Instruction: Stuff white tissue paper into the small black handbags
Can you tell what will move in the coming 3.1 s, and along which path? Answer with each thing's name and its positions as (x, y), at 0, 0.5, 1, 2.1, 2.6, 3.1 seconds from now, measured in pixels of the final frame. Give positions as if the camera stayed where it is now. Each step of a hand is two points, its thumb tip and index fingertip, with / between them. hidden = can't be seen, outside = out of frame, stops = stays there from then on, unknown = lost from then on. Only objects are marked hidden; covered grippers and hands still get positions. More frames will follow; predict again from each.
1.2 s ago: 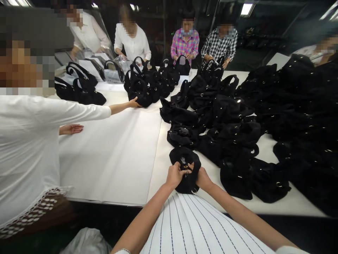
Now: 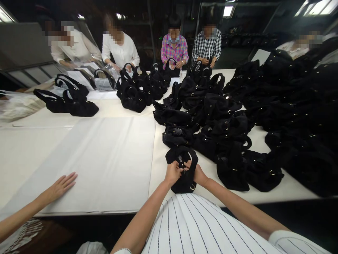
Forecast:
small black handbag: (182, 169) (183, 171) (170, 177) (166, 183) (164, 181) (162, 180)
left hand: (183, 169)/(180, 168) (163, 168)/(161, 167) (147, 183)/(144, 181) (150, 173)/(147, 178) unknown
right hand: (185, 167)/(185, 171) (197, 169)/(192, 164) (177, 163)/(173, 163) (183, 158)/(174, 161) (184, 168)/(180, 170) (160, 157)/(156, 156)

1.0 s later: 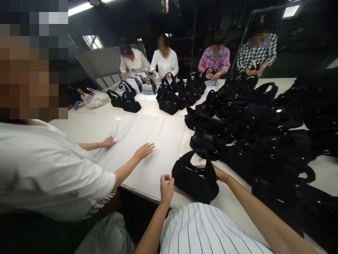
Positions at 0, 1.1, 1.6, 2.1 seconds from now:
small black handbag: (194, 180) (191, 183) (189, 181) (187, 179)
left hand: (171, 178)/(168, 175) (176, 169)/(172, 173) unknown
right hand: (204, 168)/(199, 167) (212, 164)/(201, 165) (210, 176)/(205, 177) (188, 156)/(183, 155)

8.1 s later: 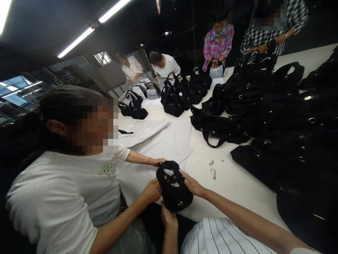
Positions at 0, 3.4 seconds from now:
small black handbag: (174, 187) (205, 187)
right hand: (182, 181)/(179, 171) (209, 169)/(208, 158)

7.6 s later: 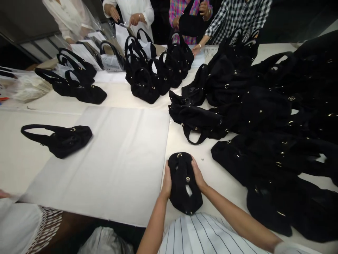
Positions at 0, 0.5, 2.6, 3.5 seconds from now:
small black handbag: (184, 183) (178, 183) (188, 188) (193, 198)
right hand: (194, 161)/(192, 154) (196, 201)/(183, 202) (198, 193)/(191, 198) (195, 202)/(191, 205)

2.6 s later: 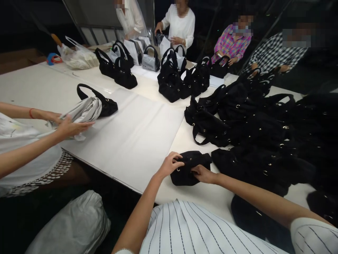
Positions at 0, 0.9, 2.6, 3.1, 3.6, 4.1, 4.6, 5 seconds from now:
small black handbag: (189, 168) (190, 178) (197, 191) (193, 188) (200, 175) (208, 182) (206, 185) (199, 182)
left hand: (184, 164)/(183, 159) (179, 163)/(178, 163) (181, 168)/(184, 174) (176, 163)/(181, 170) (179, 160)/(179, 156) (193, 168)/(199, 160) (198, 173)/(196, 173) (195, 175)/(187, 170)
right hand: (195, 175)/(189, 178) (192, 179)/(189, 180) (198, 186)/(197, 190) (190, 193)/(186, 186) (199, 172)/(199, 161) (209, 199)/(203, 197) unknown

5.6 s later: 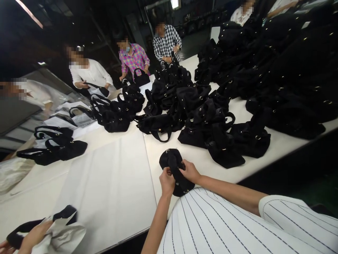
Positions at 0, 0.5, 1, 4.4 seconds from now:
small black handbag: (176, 171) (176, 170) (175, 170) (171, 165)
left hand: (176, 169)/(173, 170) (176, 173)/(171, 170) (177, 172)/(170, 170) (149, 168)/(153, 163)
right hand: (179, 169)/(181, 167) (178, 170)/(180, 168) (179, 171)/(181, 168) (179, 151)/(177, 151)

